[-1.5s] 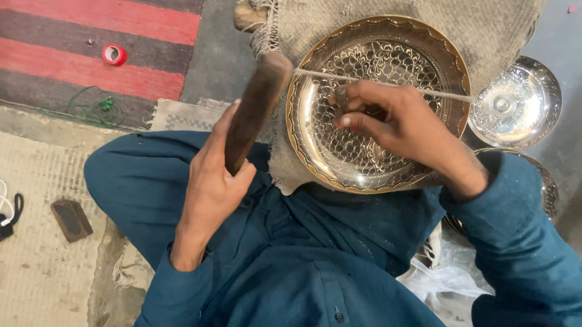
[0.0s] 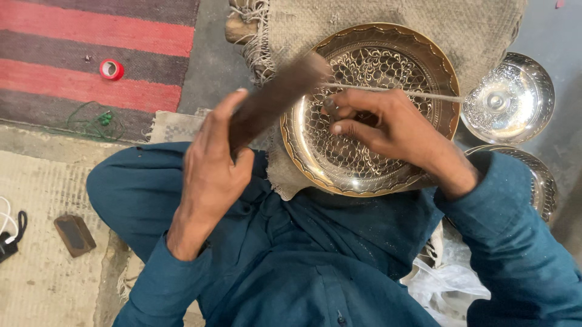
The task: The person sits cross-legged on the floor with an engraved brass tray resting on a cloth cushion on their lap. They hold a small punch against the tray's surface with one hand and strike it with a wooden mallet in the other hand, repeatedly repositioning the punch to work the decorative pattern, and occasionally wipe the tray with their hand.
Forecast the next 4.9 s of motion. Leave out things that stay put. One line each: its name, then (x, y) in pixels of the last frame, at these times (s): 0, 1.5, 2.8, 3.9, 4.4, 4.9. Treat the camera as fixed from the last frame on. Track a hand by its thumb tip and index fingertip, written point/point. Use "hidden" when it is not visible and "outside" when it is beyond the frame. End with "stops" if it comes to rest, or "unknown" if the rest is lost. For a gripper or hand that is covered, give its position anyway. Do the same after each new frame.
wooden mallet: (264, 109) (241, 106) (265, 94) (265, 110) (274, 94) (266, 111)
small metal punch: (331, 110) (352, 112) (349, 110) (348, 117) (346, 112) (346, 117)
left hand: (244, 147)/(240, 90) (237, 149)/(224, 95) (241, 140)/(243, 80) (237, 123)/(261, 81) (249, 130)/(254, 75) (239, 128)/(263, 81)
right hand: (337, 130)/(329, 111) (351, 128)/(345, 116) (349, 130)/(350, 118) (348, 133)/(346, 123) (344, 133)/(342, 112) (345, 134)/(341, 122)

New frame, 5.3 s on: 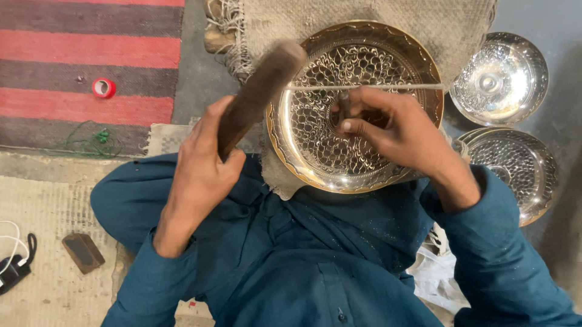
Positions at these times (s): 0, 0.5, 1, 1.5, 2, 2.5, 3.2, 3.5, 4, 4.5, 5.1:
wooden mallet: (252, 103) (260, 92) (258, 102) (262, 87) (266, 92) (256, 114) (246, 87) (255, 115) (215, 142) (237, 174) (254, 148)
small metal punch: (344, 106) (342, 113) (344, 106) (344, 109) (344, 108) (343, 109) (343, 110) (343, 113) (366, 95) (321, 119) (318, 117)
left hand: (235, 146)/(230, 92) (244, 147)/(238, 85) (228, 142)/(235, 86) (241, 144)/(234, 83) (243, 139)/(239, 86) (230, 130)/(248, 83) (242, 133)/(226, 78) (231, 129)/(252, 83) (235, 184)/(218, 155) (260, 208)/(237, 178) (255, 186)/(233, 145)
right hand: (343, 127)/(333, 112) (344, 134)/(339, 111) (346, 127)/(344, 111) (346, 129)/(343, 108) (347, 129)/(344, 108) (343, 129)/(343, 115) (344, 128)/(337, 110) (343, 129)/(339, 119) (365, 115)/(356, 103) (333, 134)/(318, 123) (328, 129)/(317, 119)

